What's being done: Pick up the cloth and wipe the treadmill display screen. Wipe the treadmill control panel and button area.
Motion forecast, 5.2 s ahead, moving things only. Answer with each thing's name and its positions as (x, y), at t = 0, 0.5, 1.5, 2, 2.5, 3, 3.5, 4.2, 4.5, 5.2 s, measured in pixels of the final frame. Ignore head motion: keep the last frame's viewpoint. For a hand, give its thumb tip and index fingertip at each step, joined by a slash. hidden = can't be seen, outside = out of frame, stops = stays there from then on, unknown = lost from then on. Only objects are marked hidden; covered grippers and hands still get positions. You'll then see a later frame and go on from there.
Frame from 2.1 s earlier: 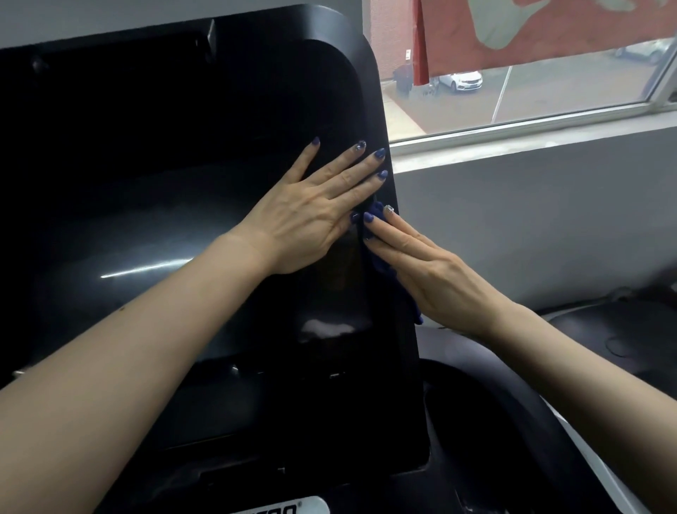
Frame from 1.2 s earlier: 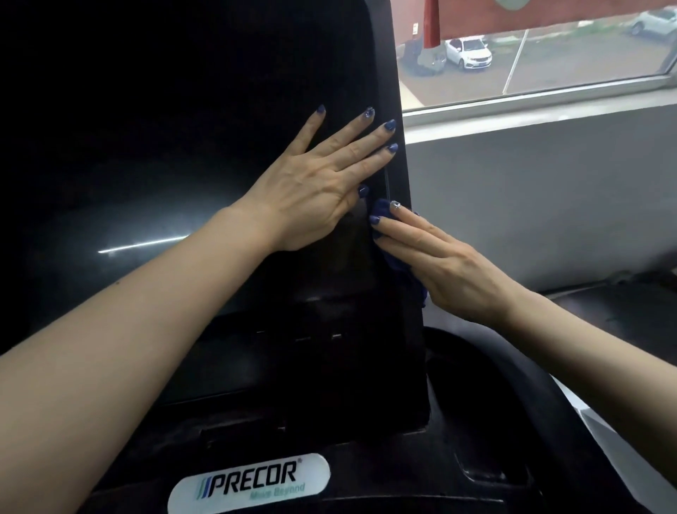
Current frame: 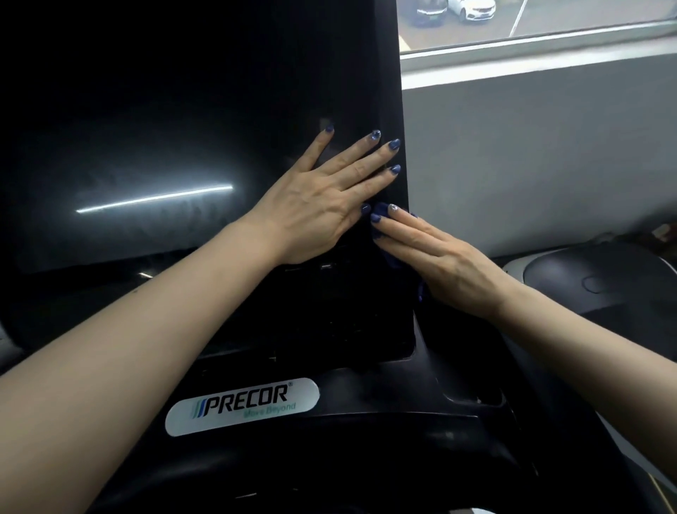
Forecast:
blue cloth: (394, 249) (392, 265) (303, 345) (86, 427) (3, 426) (14, 445) (70, 394) (64, 405) (79, 400) (55, 406)
left hand: (365, 199)/(391, 159) (360, 222)/(384, 184) (273, 338)/(276, 294) (54, 401)/(66, 388) outside outside outside/(5, 428) (17, 459)/(56, 402) (14, 462)/(52, 406) (21, 467)/(57, 412)
right hand: (400, 254)/(380, 231) (415, 283)/(383, 271) (325, 342)/(298, 295) (109, 434)/(117, 344) (68, 408)/(38, 392) (31, 427)/(5, 395) (89, 388)/(71, 372) (36, 417)/(80, 384) (64, 402)/(73, 381) (40, 390)/(51, 379)

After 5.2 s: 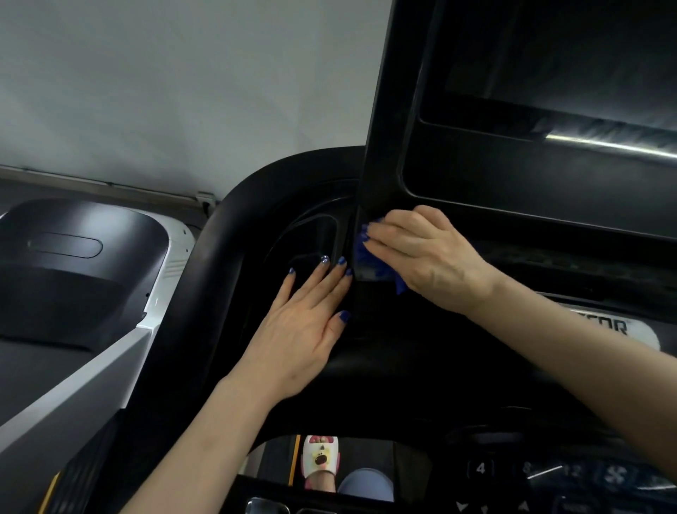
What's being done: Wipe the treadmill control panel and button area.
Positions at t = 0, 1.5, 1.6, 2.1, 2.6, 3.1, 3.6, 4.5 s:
blue cloth: (383, 260) (397, 278) (387, 282) (421, 272) (415, 256) (397, 243) (407, 245) (429, 270)
right hand: (383, 238)/(371, 230) (398, 267)/(382, 264) (387, 273)/(375, 270) (391, 281)/(392, 267) (418, 257)/(409, 258) (389, 231)/(384, 242) (415, 237)/(406, 244) (437, 262)/(424, 267)

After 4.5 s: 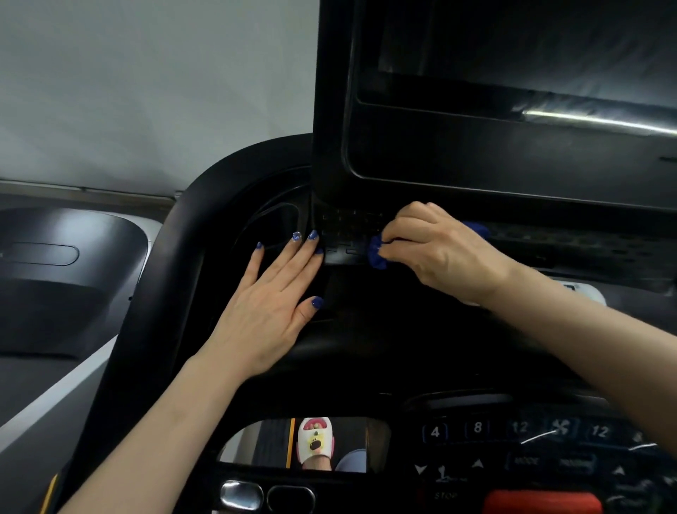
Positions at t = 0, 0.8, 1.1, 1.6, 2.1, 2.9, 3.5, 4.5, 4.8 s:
blue cloth: (389, 250) (392, 234) (398, 239) (420, 249) (452, 245) (516, 244) (553, 251) (615, 258) (637, 262)
left hand: (318, 293)/(318, 247) (328, 293)/(328, 246) (336, 292)/(336, 246) (348, 290)/(346, 246) (381, 293)/(378, 244) (455, 290)/(434, 243) (489, 298)/(464, 251) (523, 300)/(502, 254) (525, 300)/(500, 255)
right hand: (396, 243)/(385, 248) (405, 231)/(397, 236) (415, 236)/(403, 241) (421, 246)/(414, 254) (466, 241)/(452, 245) (533, 229)/(512, 237) (575, 235)/(546, 243) (636, 255)/(605, 250) (672, 258)/(619, 253)

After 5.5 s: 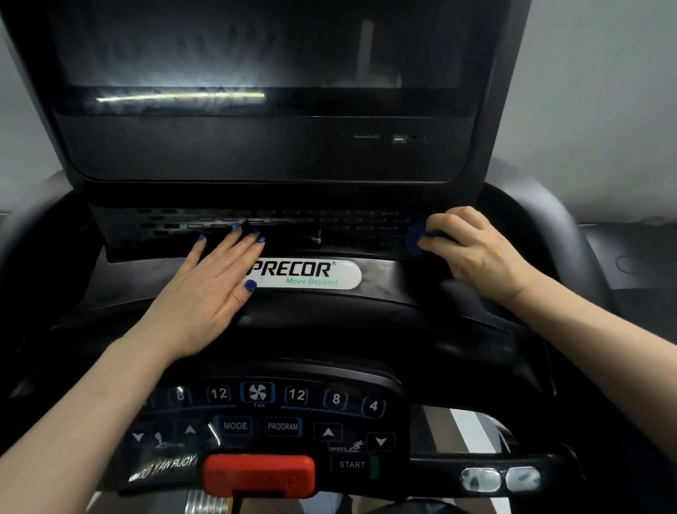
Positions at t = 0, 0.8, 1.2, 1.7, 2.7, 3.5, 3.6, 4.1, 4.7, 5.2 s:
blue cloth: (423, 240) (417, 250) (352, 240) (94, 270) (124, 283) (125, 263) (122, 268) (122, 276) (123, 282) (131, 282)
left hand: (253, 278)/(260, 240) (251, 280)/(260, 238) (161, 286)/(174, 235) (65, 344)/(86, 299) (55, 355)/(69, 308) (56, 360)/(68, 313) (53, 360)/(67, 314) (52, 366)/(58, 316) (44, 369)/(53, 317) (55, 363)/(63, 310)
right hand: (438, 233)/(424, 233) (427, 249)/(412, 252) (371, 236)/(358, 241) (122, 264)/(96, 267) (97, 297)/(85, 272) (100, 271)/(87, 265) (97, 283)/(83, 278) (103, 288)/(90, 285) (101, 296)/(96, 294) (109, 295)/(99, 291)

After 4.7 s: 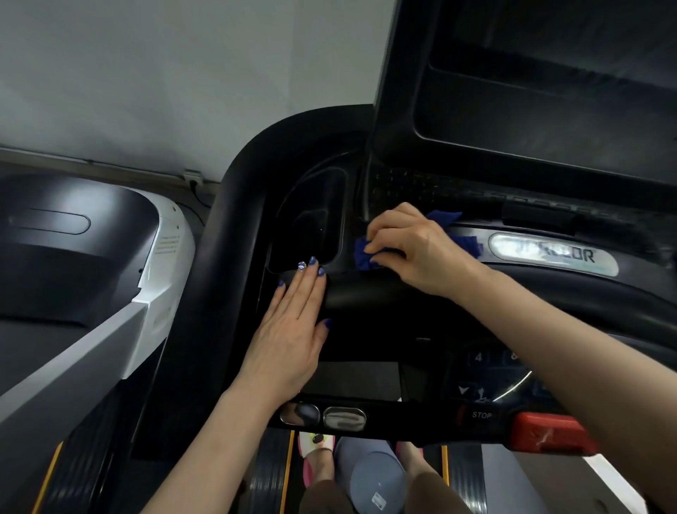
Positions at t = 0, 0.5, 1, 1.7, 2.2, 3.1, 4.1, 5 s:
blue cloth: (407, 244) (417, 245) (433, 249) (465, 244) (484, 235) (532, 251) (565, 254) (592, 267)
left hand: (326, 320)/(320, 269) (346, 315)/(337, 264) (366, 311)/(351, 258) (381, 308)/(365, 259) (403, 295)/(385, 250) (451, 285)/(435, 239) (534, 275)/(527, 230) (561, 281)/(550, 237)
right hand: (373, 255)/(371, 252) (379, 255)/(378, 249) (409, 258)/(405, 252) (448, 248)/(446, 240) (465, 239)/(463, 230) (516, 257)/(520, 249) (561, 256)/(555, 245) (602, 276)/(598, 259)

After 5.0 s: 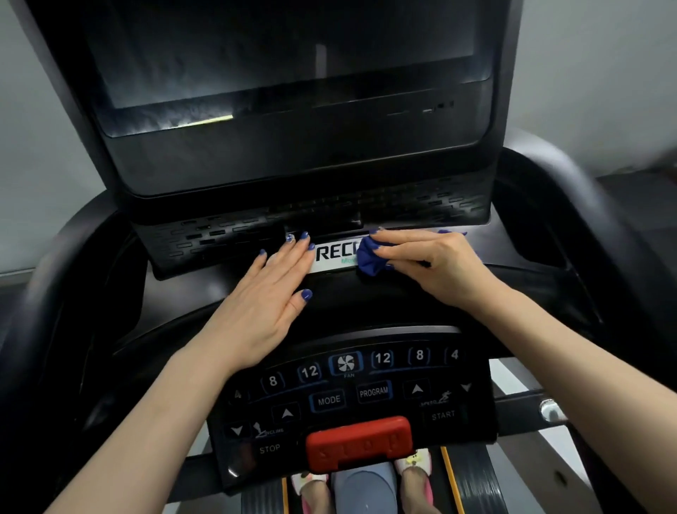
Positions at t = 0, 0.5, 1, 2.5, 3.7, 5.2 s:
blue cloth: (378, 255) (414, 246) (462, 245) (472, 264) (89, 373) (100, 408)
left hand: (307, 290)/(313, 243) (360, 286)/(364, 243) (384, 279)/(388, 240) (278, 328)/(277, 276) (54, 455)/(53, 405) (42, 468)/(48, 416)
right hand: (391, 261)/(379, 246) (427, 249)/(415, 234) (481, 247)/(470, 232) (488, 269)/(480, 248) (120, 384)/(97, 371) (121, 416)/(74, 376)

